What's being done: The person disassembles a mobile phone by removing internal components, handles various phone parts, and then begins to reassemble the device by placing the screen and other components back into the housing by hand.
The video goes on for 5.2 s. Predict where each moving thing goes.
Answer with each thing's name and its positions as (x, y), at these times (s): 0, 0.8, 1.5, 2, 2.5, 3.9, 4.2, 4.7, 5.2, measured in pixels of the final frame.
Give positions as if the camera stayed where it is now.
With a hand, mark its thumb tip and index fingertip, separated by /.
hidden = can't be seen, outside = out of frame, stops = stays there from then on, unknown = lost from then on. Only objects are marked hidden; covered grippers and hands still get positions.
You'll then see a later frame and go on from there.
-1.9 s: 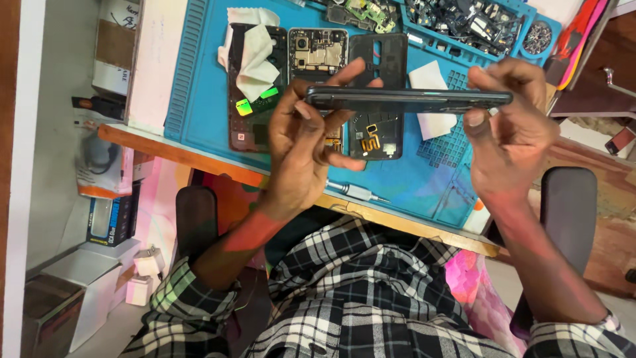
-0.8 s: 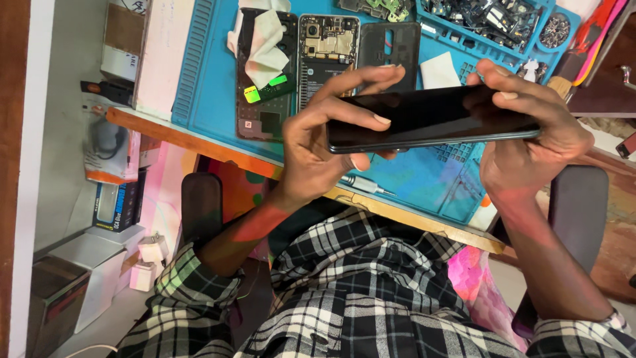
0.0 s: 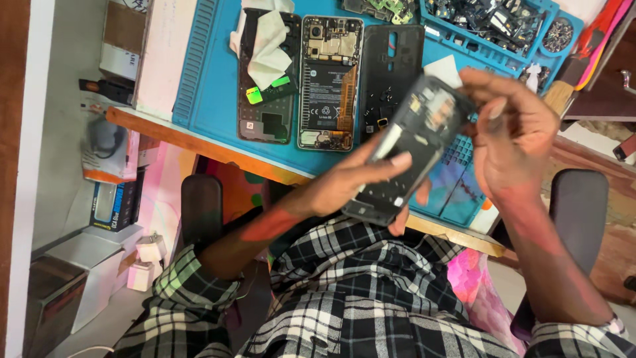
black phone with back cover removed: (408, 149) (314, 72) (339, 75) (337, 76) (377, 108) (433, 127) (435, 127) stops
orange fingerprint sensor flex cable: (381, 126) (381, 126) hidden hidden (441, 118) (429, 148) (425, 149) (426, 149) (429, 151)
left hand: (407, 156)/(433, 142) (266, 70)/(350, 75) (290, 74)/(370, 87) (294, 72)/(368, 83) (342, 91)/(401, 99) (404, 165)/(433, 106) (407, 165)/(433, 106) (407, 168)/(432, 109) (410, 169)/(434, 112)
right hand: (487, 111)/(469, 86) (430, 122)/(429, 100) (395, 154)/(384, 140) (434, 122)/(432, 108) (457, 116)/(451, 102) (439, 145)/(447, 135) (437, 146)/(448, 141) (439, 146)/(450, 140) (441, 146)/(454, 141)

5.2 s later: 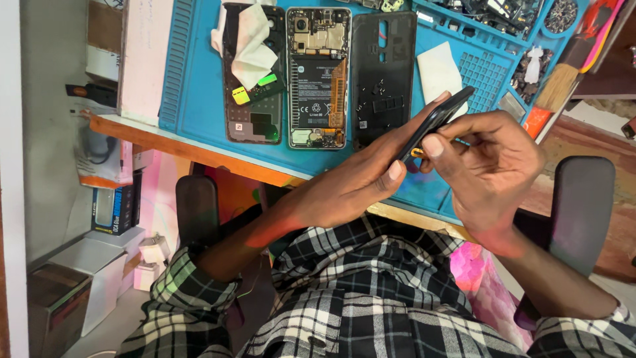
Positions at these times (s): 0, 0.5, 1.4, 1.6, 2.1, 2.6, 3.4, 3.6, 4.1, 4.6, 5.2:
black phone with back cover removed: (431, 126) (432, 131) (432, 137) (430, 134) (432, 136) (430, 135) (433, 142) (429, 135) (430, 134) (432, 140) (432, 142)
orange fingerprint sensor flex cable: (418, 153) (417, 158) (420, 165) (418, 164) (420, 165) (420, 168) (423, 173) (420, 164) (421, 164) (422, 168) (421, 170)
left hand: (399, 172)/(426, 108) (400, 174)/(428, 112) (402, 184)/(431, 117) (401, 181)/(428, 114) (397, 187)/(425, 115) (392, 191)/(429, 112) (420, 196)/(437, 118) (407, 191)/(425, 111) (415, 186)/(425, 110) (417, 194)/(434, 114) (417, 196)/(440, 117)
right hand: (435, 143)/(449, 137) (434, 147)/(448, 142) (432, 155)/(448, 149) (431, 156)/(447, 148) (434, 156)/(448, 147) (436, 160)/(445, 146) (435, 164)/(448, 153) (433, 156)/(443, 148) (436, 156)/(446, 147) (435, 161)/(448, 153) (437, 160)/(449, 158)

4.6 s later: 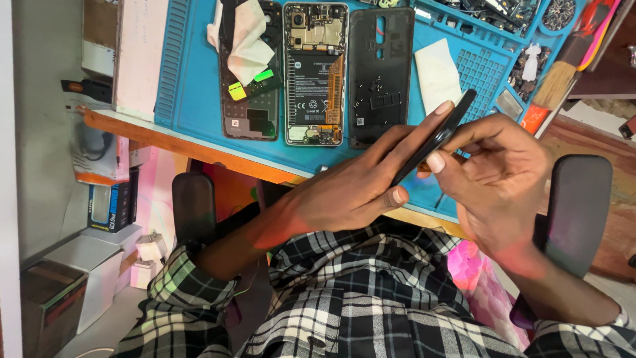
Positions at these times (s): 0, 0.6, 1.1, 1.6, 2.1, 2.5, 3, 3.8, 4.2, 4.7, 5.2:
black phone with back cover removed: (433, 138) (434, 140) (434, 145) (413, 151) (410, 156) (419, 155) (424, 162) (429, 169) (429, 173) (407, 147) (399, 156)
orange fingerprint sensor flex cable: (423, 167) (422, 169) (424, 172) (413, 150) (407, 155) (407, 167) (404, 182) hidden hidden (399, 170) (383, 138)
left hand: (418, 194)/(436, 112) (418, 195)/(442, 115) (417, 205)/(434, 123) (400, 170)/(420, 111) (393, 152)/(407, 106) (395, 170)/(405, 128) (396, 172)/(415, 134) (400, 186)/(415, 149) (402, 186)/(414, 154) (386, 158)/(392, 118) (371, 132)/(381, 87)
right hand: (436, 160)/(450, 152) (438, 159)/(450, 157) (438, 163)/(449, 157) (431, 150)/(436, 131) (420, 156)/(430, 139) (418, 170)/(432, 152) (415, 176)/(432, 159) (411, 187)/(428, 171) (409, 191)/(426, 175) (399, 180)/(417, 148) (394, 166)/(405, 134)

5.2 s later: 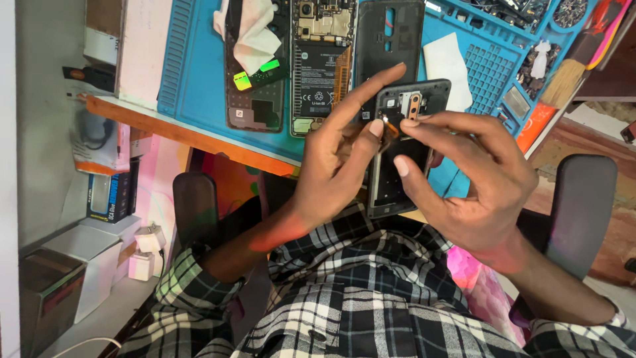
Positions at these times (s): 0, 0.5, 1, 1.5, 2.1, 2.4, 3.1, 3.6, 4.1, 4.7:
black phone with back cover removed: (406, 147) (401, 143) (358, 100) (323, 90) (361, 105) (399, 148) (392, 161) (392, 156) (389, 152) (397, 132)
orange fingerprint sensor flex cable: (391, 129) (383, 146) (378, 158) (373, 168) (429, 95) (415, 112) (414, 131) (411, 150) (410, 137) (411, 104)
left hand: (379, 122)/(389, 77) (373, 116)/(381, 73) (311, 66)/(314, 33) (281, 46)/(291, 12) (317, 77)/(342, 68) (398, 143)/(408, 114) (401, 156)/(403, 152) (399, 148)/(397, 143) (400, 148)/(401, 140) (385, 136)/(377, 51)
right hand: (401, 157)/(414, 125) (374, 175)/(395, 137) (455, 92)/(457, 75) (382, 185)/(381, 161) (451, 113)/(439, 101) (428, 136)/(429, 117) (422, 140)/(425, 103) (429, 145)/(424, 129) (423, 141)/(412, 120) (439, 120)/(435, 103)

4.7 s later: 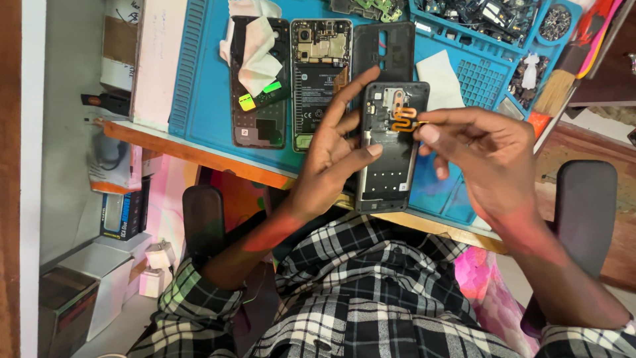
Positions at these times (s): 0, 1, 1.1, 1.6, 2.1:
black phone with back cover removed: (391, 147) (400, 156) stops
orange fingerprint sensor flex cable: (403, 120) (387, 143) stops
left hand: (379, 151)/(369, 74) (367, 136)/(381, 103) (366, 138)/(382, 103) (367, 141)/(382, 108) (366, 144)/(381, 111)
right hand: (430, 135)/(426, 118) (412, 151)/(407, 135) (411, 154)/(408, 137) stops

